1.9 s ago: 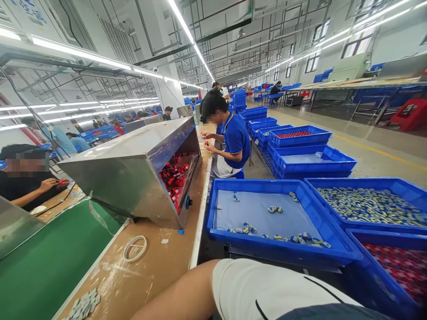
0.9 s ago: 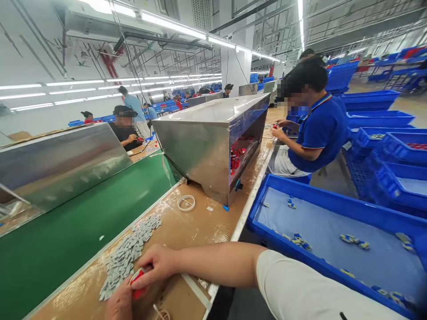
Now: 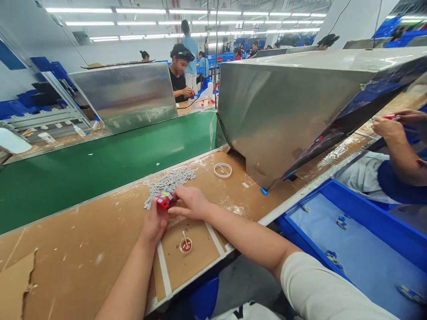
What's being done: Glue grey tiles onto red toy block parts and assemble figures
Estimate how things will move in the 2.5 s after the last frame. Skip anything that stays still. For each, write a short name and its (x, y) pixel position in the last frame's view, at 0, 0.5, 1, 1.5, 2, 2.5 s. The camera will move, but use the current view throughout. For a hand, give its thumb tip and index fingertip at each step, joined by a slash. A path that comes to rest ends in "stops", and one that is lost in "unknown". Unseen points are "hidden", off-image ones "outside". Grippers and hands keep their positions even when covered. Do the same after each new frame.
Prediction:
red toy block with blue-yellow top: (165, 200) (153, 207) (162, 216) (167, 216) (168, 218) (176, 189)
left hand: (156, 197)/(169, 195) (153, 195)/(164, 201) (155, 193)/(169, 217) (170, 228)/(161, 208) (172, 230)/(159, 212) (166, 199)/(169, 217)
right hand: (165, 210)/(174, 202) (167, 215)/(161, 198) (165, 232)/(158, 211) (173, 227)/(162, 209) (175, 227)/(162, 212) (177, 178)/(173, 192)

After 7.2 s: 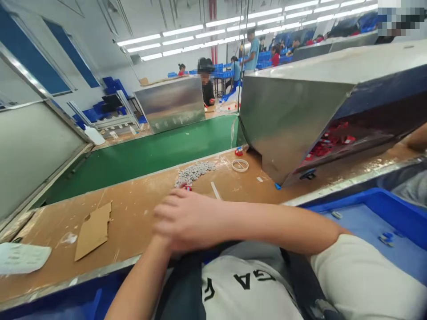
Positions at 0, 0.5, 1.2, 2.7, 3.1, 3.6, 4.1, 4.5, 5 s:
red toy block with windows: hidden (180, 176) (186, 178) (189, 184) (192, 186) (197, 190) stops
red toy block with windows: hidden (177, 187) (187, 191) (177, 190) stops
thin glue applicator stick: hidden (200, 208) (200, 208) (203, 206) (204, 203) (202, 183) stops
left hand: (182, 184)/(186, 182) (180, 170)/(182, 171) (188, 175)/(191, 171) (197, 186)/(192, 182) (200, 190)/(197, 180) (204, 195)/(200, 188) stops

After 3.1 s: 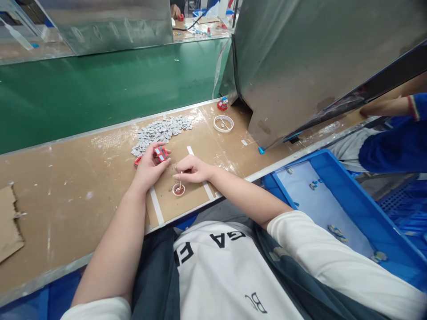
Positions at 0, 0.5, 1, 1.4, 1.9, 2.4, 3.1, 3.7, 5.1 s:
red toy block with windows: (160, 155) (168, 159) (167, 160) (167, 160) (168, 160) (167, 160) (159, 155) (156, 141) (162, 144)
thin glue applicator stick: (180, 180) (177, 152) (176, 152) (177, 151) (177, 151) (178, 152) (178, 184) stops
left hand: (173, 160)/(167, 145) (178, 166)/(172, 156) (178, 165)/(172, 157) (178, 165)/(172, 156) (177, 166)/(172, 156) (178, 165)/(172, 156) (173, 158)/(164, 148) (170, 140)/(156, 134) (174, 146)/(164, 138)
right hand: (172, 178)/(190, 174) (177, 142)/(191, 153) (173, 146)/(187, 155) (173, 146)/(187, 155) (174, 146)/(187, 155) (175, 145)/(188, 155) (170, 178)/(184, 178) (173, 140)/(185, 152) (183, 121)/(185, 128)

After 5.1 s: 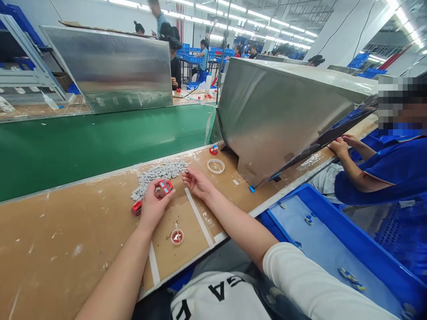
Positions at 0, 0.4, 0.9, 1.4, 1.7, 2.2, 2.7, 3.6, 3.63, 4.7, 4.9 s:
small grey tile: (185, 173) (182, 176) (188, 173) (185, 175) (185, 172) (181, 173) (178, 178) (174, 185) (175, 185) (178, 177) (177, 177)
right hand: (184, 168)/(185, 172) (179, 174)/(180, 171) (186, 174)/(184, 168) (183, 173)/(183, 173) (183, 172)/(182, 169) (180, 173)/(179, 174) (178, 179)/(179, 179) (172, 184)/(171, 181) (172, 184)/(171, 181) (178, 175)/(176, 175) (178, 175)/(177, 175)

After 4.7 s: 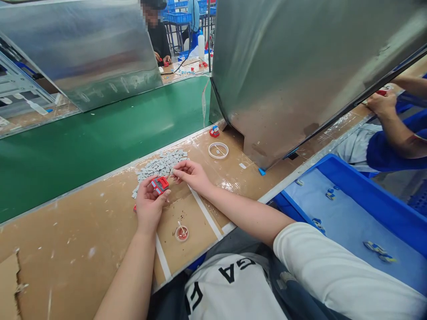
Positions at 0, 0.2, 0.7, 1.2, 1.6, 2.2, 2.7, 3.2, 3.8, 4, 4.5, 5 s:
red toy block with windows: (159, 185) (159, 185) (163, 190) (161, 194) (159, 194) (159, 201) (160, 201) (164, 199) (169, 200) stops
small grey tile: (173, 172) (172, 172) (172, 174) (176, 179) (179, 183) (183, 190) stops
white-tipped wooden stick: (218, 149) (218, 149) (218, 149) (218, 149) (218, 149) (218, 149) (216, 147) (172, 196) (180, 200) (180, 196) (174, 199) (184, 197)
left hand: (172, 189)/(158, 177) (169, 188)/(158, 176) (160, 199)/(167, 179) (149, 198)/(169, 180) (149, 192)/(172, 187) (151, 188)/(168, 202) (153, 187)/(169, 204) (160, 185)/(171, 203) (167, 185)/(166, 202) (167, 185)/(168, 202) (167, 186)/(169, 205) (167, 186)/(172, 205)
right hand: (172, 172)/(173, 170) (172, 171)/(173, 170) (172, 171)/(173, 169) (171, 172)/(172, 170) (170, 173)/(171, 172) (220, 147)/(222, 144) (216, 149)/(215, 143) (179, 184)/(180, 180) (177, 198)/(179, 195) (177, 194)/(179, 190) (181, 194)/(178, 195) (184, 192)/(183, 193)

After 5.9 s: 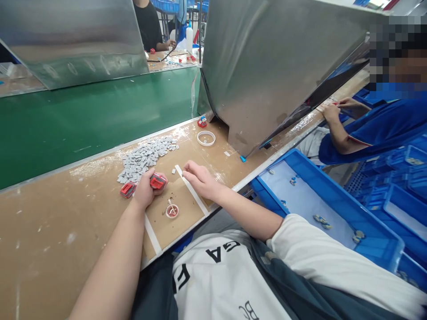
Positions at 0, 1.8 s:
small grey tile: (173, 171) (161, 180)
white-tipped wooden stick: (184, 173) (166, 175)
right hand: (181, 174)/(184, 176) (165, 183)/(167, 185)

